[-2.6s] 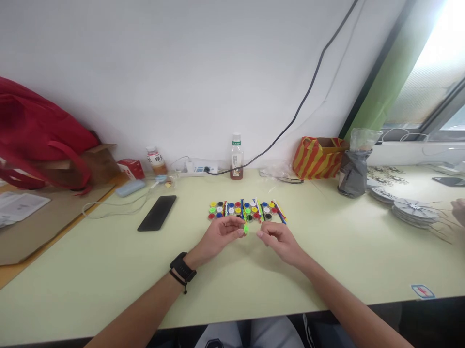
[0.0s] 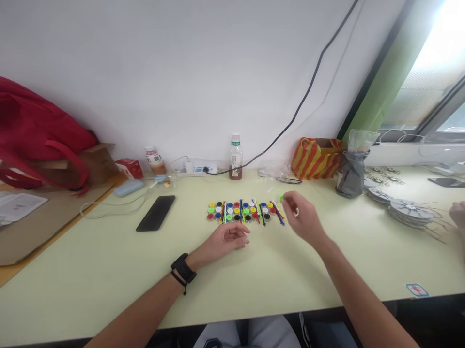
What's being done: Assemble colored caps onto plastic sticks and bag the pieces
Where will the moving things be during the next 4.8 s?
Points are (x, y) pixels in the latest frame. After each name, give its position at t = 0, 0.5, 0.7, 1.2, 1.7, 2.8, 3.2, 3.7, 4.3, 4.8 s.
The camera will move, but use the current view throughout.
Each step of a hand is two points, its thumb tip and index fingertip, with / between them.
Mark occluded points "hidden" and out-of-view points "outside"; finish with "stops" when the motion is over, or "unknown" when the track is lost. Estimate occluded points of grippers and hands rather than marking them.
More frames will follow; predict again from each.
green cap with arrow stick: (281, 199) (300, 209) hidden hidden hidden (297, 213) stops
black round cap: (267, 217) (267, 217) (267, 217) (267, 217) (267, 217) (263, 217) (244, 234) (242, 229) stops
black arrow stick: hidden hidden hidden hidden (280, 208) (269, 218) (253, 232) (253, 235) (248, 232) (240, 234)
left hand: (248, 241)/(250, 236) (250, 245)/(251, 240) (251, 244)/(251, 241) (250, 246)/(251, 242) (250, 245)/(251, 242) (246, 236)/(248, 227) (244, 234)/(247, 229) (239, 224)/(246, 225) (248, 237)/(247, 227) (246, 237)/(246, 230)
right hand: (284, 203)/(283, 204) (298, 211)/(297, 211) (284, 211)/(280, 212) (281, 212)/(278, 215) (282, 206)/(281, 208) (266, 221)/(263, 220) (251, 235)/(242, 232) (256, 225)/(256, 229) (252, 232)/(253, 233) (252, 231)/(254, 234)

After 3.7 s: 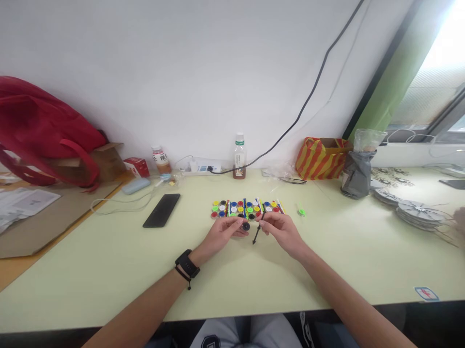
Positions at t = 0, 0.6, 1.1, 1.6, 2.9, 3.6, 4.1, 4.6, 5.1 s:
black arrow stick: (257, 232) (252, 229) (243, 231) (243, 234) (248, 227) (251, 231) (248, 233) (249, 230) (248, 228)
left hand: (243, 221)/(249, 223) (252, 235)/(250, 225) (250, 234)/(249, 228) (250, 237)/(247, 234) (249, 231)/(248, 224) (249, 232)/(249, 226) (247, 227)/(247, 223) stops
right hand: (260, 222)/(260, 227) (256, 229)/(256, 230) (255, 229)/(258, 232) (254, 231)/(259, 234) (255, 229)/(260, 232) (253, 234)/(251, 230) (257, 236)/(255, 212) (254, 236)/(253, 233) (256, 231)/(251, 229)

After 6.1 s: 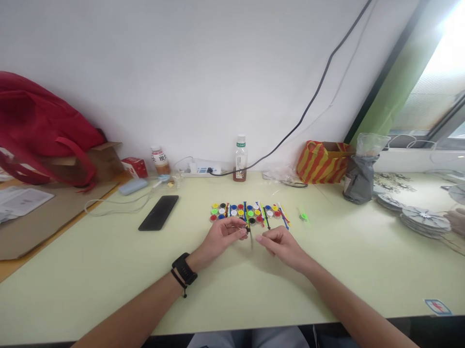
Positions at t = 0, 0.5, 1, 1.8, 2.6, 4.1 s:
black round cap: (248, 230) (250, 234) (249, 232) (269, 218) (298, 208) (297, 208)
black arrow stick: (251, 236) (250, 236) (251, 237) (267, 218) (297, 206) hidden
left hand: (247, 232)/(246, 227) (248, 235)/(249, 229) (248, 234)/(248, 229) (251, 236)/(252, 231) (253, 242)/(252, 240) (253, 245)/(252, 241)
right hand: (256, 238)/(271, 253) (254, 240)/(253, 236) (256, 236)/(272, 251) (272, 217)/(270, 217) (301, 210)/(300, 212) (292, 209)/(292, 209)

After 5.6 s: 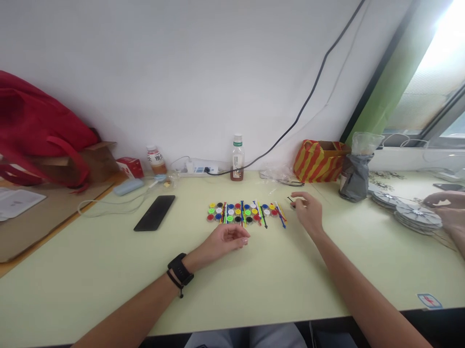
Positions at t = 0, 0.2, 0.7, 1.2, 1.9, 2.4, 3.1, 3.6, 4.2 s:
red round cap: (274, 213) (274, 213) (274, 213) (274, 213) (274, 211) (244, 233) stops
red arrow stick: (281, 213) (281, 211) (280, 205) (279, 200) (277, 208) (252, 221) (240, 231) stops
left hand: (250, 243)/(249, 240) (250, 243)/(249, 240) (250, 243)/(249, 241) (250, 243)/(249, 241) (249, 237)/(248, 234) (246, 235)/(248, 230) (249, 238)/(250, 227) (248, 236)/(251, 228) (246, 237)/(250, 232)
right hand: (298, 203)/(291, 200) (281, 211)/(276, 211) (281, 210)/(277, 212) (283, 206)/(281, 207) (273, 212)/(272, 212) (261, 224)/(249, 224) (253, 235)/(242, 233) (252, 234)/(247, 233) (253, 231)/(251, 228)

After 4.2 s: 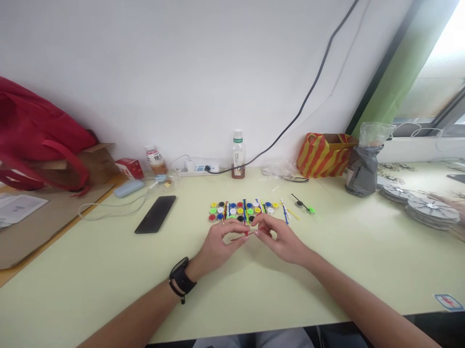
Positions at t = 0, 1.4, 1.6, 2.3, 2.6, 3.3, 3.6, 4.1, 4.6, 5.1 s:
red arrow stick: (243, 236) (248, 229) (250, 236) (249, 235) (249, 236) (248, 233) (249, 234) (246, 229) (248, 231) (251, 228)
left hand: (249, 238)/(253, 233) (248, 234)/(246, 228) (248, 235)/(247, 229) (247, 233)/(245, 227) (248, 234)/(245, 228) (245, 229)/(241, 224) (247, 233)/(244, 228) (245, 230)/(241, 225) (249, 234)/(245, 229) (249, 237)/(248, 227)
right hand: (256, 232)/(254, 229) (257, 229)/(269, 240) (253, 235)/(255, 234) (258, 233)/(275, 253) (253, 236)/(256, 237) (257, 228)/(275, 249) (254, 234)/(255, 231) (254, 228)/(249, 225) (252, 235)/(251, 230) (257, 228)/(255, 229)

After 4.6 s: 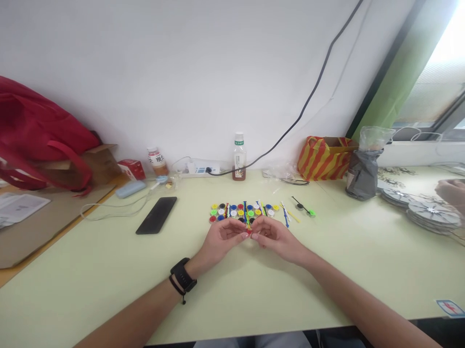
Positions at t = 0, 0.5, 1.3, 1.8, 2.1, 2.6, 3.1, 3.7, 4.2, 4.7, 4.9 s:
red round cap: (249, 232) (256, 230) hidden hidden hidden hidden (304, 214) stops
red arrow stick: (249, 233) (252, 230) hidden hidden hidden hidden (303, 212) stops
white round cap: (271, 213) (271, 213) (271, 213) (271, 213) (271, 213) (271, 213) (271, 213) (249, 233) (244, 229) (245, 230) (247, 234)
white arrow stick: hidden hidden hidden hidden hidden hidden (279, 206) (257, 226) (257, 220) (255, 232) (250, 231)
left hand: (249, 236)/(246, 230) (250, 239)/(248, 228) (252, 240)/(251, 242) (252, 240)/(251, 240) (251, 241)/(250, 242) (252, 241)/(250, 243) (251, 240)/(250, 242) (248, 232)/(251, 227) (245, 228)/(247, 226) (240, 221)/(249, 225) (242, 223)/(252, 228)
right hand: (253, 236)/(252, 231) (257, 230)/(256, 231) (306, 218)/(304, 221) (287, 209)/(289, 213) (289, 212)/(289, 214) (292, 211)/(291, 214) (277, 210)/(275, 211) (256, 232)/(257, 236) (258, 222)/(254, 228) (261, 226)/(259, 228) (257, 232)/(252, 230)

